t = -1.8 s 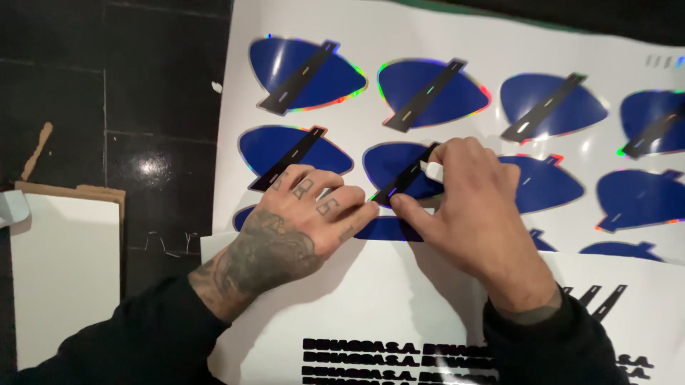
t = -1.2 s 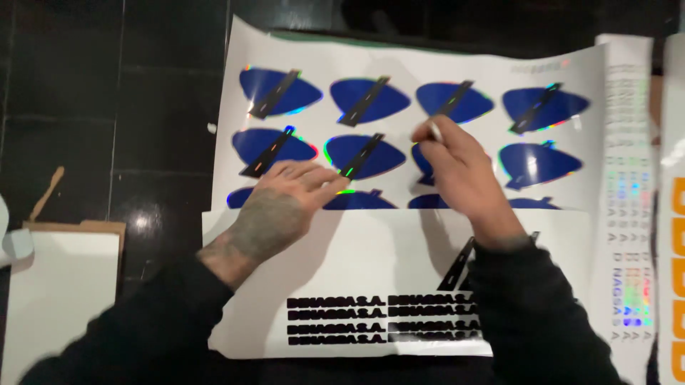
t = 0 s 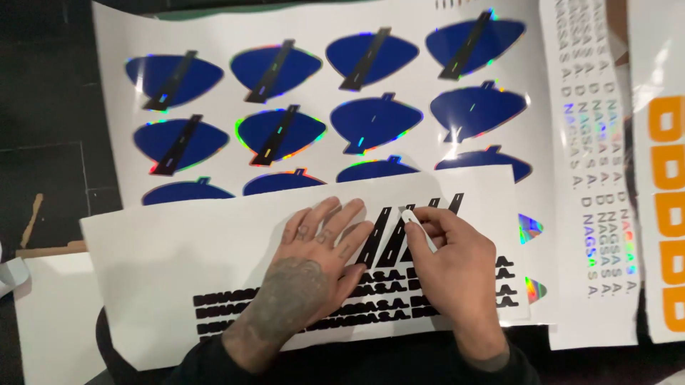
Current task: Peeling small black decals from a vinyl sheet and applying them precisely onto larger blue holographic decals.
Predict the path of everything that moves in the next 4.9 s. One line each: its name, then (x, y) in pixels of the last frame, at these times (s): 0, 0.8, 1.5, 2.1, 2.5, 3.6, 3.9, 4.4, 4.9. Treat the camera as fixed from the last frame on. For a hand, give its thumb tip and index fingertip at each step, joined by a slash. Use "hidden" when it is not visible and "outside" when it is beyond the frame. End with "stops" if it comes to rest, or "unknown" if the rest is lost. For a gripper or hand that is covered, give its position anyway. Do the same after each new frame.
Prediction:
white and yellow craft knife: (416, 227) (404, 239) (405, 235) (386, 225) (366, 221) stops
black road-shaped decal: (374, 237) (375, 235) (343, 267) (294, 311) (248, 352) (346, 141) (335, 147) (337, 144) (338, 142)
left hand: (361, 269)/(367, 224) (368, 231)/(382, 202) (324, 298)/(319, 289) outside/(230, 364) (231, 378)/(226, 358) (297, 167)/(298, 152) (307, 160)/(303, 165) (312, 159)/(302, 173) (318, 158)/(304, 170)
right hand: (411, 225)/(419, 212) (393, 230)/(400, 214) (387, 232)/(400, 222) (363, 252)/(376, 228) (260, 367)/(252, 340) (343, 137)/(345, 132) (342, 143)/(343, 133) (346, 128)/(351, 119) (346, 125)/(354, 118)

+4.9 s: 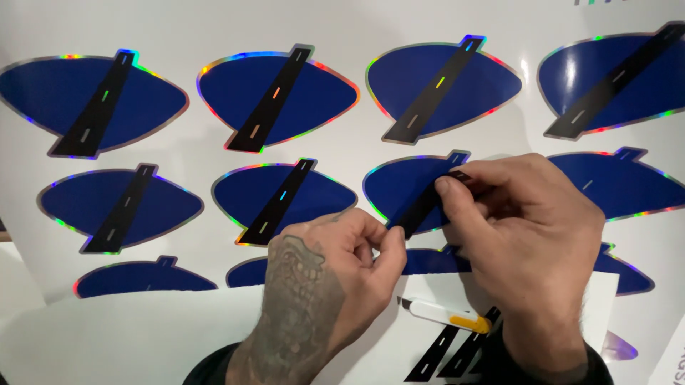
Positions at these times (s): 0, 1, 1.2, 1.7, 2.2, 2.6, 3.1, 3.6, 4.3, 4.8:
black road-shaped decal: (427, 203) (426, 200) (427, 201) (429, 204) (425, 201) (425, 201) (422, 200) (418, 198) stops
right hand: (447, 184)/(460, 174) (446, 183)/(462, 169) (446, 182)/(462, 173) (449, 184)/(466, 177) (443, 177)/(458, 170) (443, 178)/(458, 171) (442, 176)/(457, 171) (437, 172)/(454, 167) stops

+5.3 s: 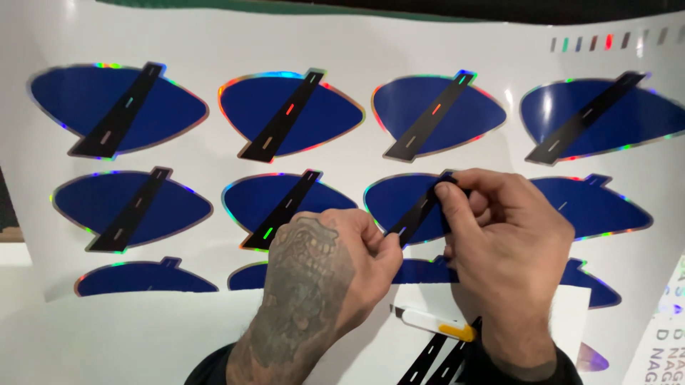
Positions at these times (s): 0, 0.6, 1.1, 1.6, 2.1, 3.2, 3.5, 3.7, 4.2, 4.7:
black road-shaped decal: (421, 211) (428, 206) (426, 207) (432, 197) stops
left hand: (398, 240)/(377, 256) (400, 243)/(376, 261) (402, 237)/(378, 260) (405, 233)/(378, 253) (364, 213)/(337, 234) (363, 216)/(331, 234) (361, 219)/(327, 237) stops
right hand: (445, 185)/(454, 179) (476, 181)/(491, 171) (451, 175)/(507, 179) (431, 200)/(502, 172) (418, 209)/(496, 163) (409, 216)/(494, 164) (394, 230)/(487, 172) (401, 230)/(487, 168) (415, 218)/(489, 170) (460, 165)/(502, 173)

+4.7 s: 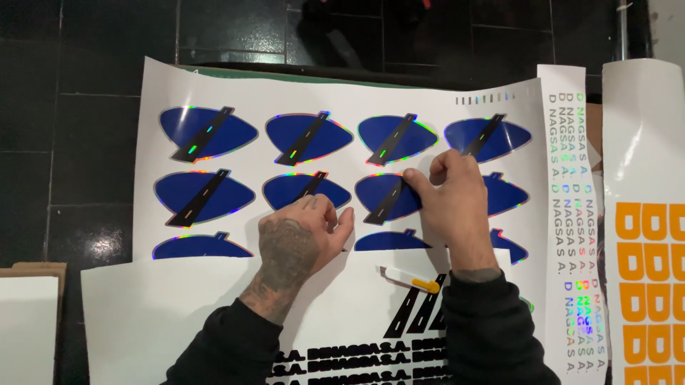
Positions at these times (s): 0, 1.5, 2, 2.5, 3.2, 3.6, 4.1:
white and yellow craft knife: (410, 280) (509, 292) (469, 296) (442, 303) (437, 304) (432, 305) (436, 297)
white vinyl sheet with black decals: (310, 329) (305, 321) (295, 316) stops
left hand: (351, 211)/(328, 225) (322, 281)/(303, 227) (363, 288)/(358, 249) (400, 293)/(402, 273) (398, 296)/(409, 270) (397, 296)/(412, 275) (381, 328)/(383, 321)
right hand: (407, 173)/(434, 177) (522, 306)/(524, 296) (475, 308)/(471, 285) (434, 303)/(441, 284) (431, 304)/(435, 286) (426, 306)/(430, 288) (430, 303)/(438, 289)

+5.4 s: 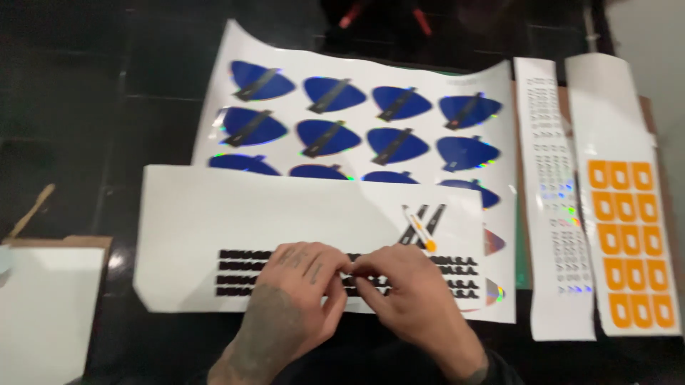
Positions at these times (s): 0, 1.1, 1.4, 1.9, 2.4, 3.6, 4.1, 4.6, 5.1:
black road-shaped decal: (350, 272) (462, 153) (453, 157) (454, 160) (453, 166) (447, 167) stops
left hand: (336, 282)/(343, 265) (445, 180)/(443, 158) (446, 144)/(437, 145) (446, 152)/(436, 158) (442, 160)/(430, 165) (440, 165)/(428, 170) stops
right hand: (359, 280)/(359, 269) (464, 151)/(464, 148) (459, 158)/(461, 152) (462, 150)/(468, 144) (463, 155)/(468, 150) (460, 153)/(465, 150) stops

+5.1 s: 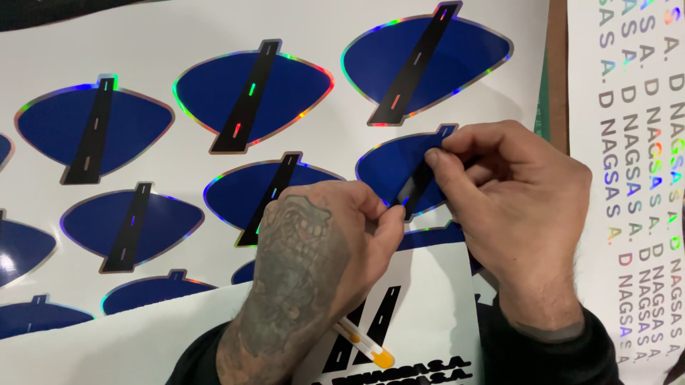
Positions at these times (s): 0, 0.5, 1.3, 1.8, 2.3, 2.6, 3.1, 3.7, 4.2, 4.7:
black road-shaped decal: (420, 180) (416, 172) (409, 170) (411, 167) (412, 168) (405, 162) (404, 156) (402, 154) (404, 147) (415, 139)
left hand: (403, 213)/(374, 227) (399, 211)/(371, 225) (394, 205)/(369, 221) (392, 208)/(367, 224) (393, 208)/(368, 216) (387, 206)/(365, 215) (390, 199)/(365, 222) (382, 197)/(350, 204) (384, 194)/(364, 211) (389, 180)/(368, 209)
right hand: (436, 154)/(450, 144) (434, 150)/(447, 139) (427, 145)/(439, 135) (431, 146)/(452, 122) (427, 141)/(458, 129) (429, 127)/(453, 132) (424, 94)/(456, 120) (404, 139)/(477, 123) (403, 148)/(473, 117) (404, 147)/(472, 118)

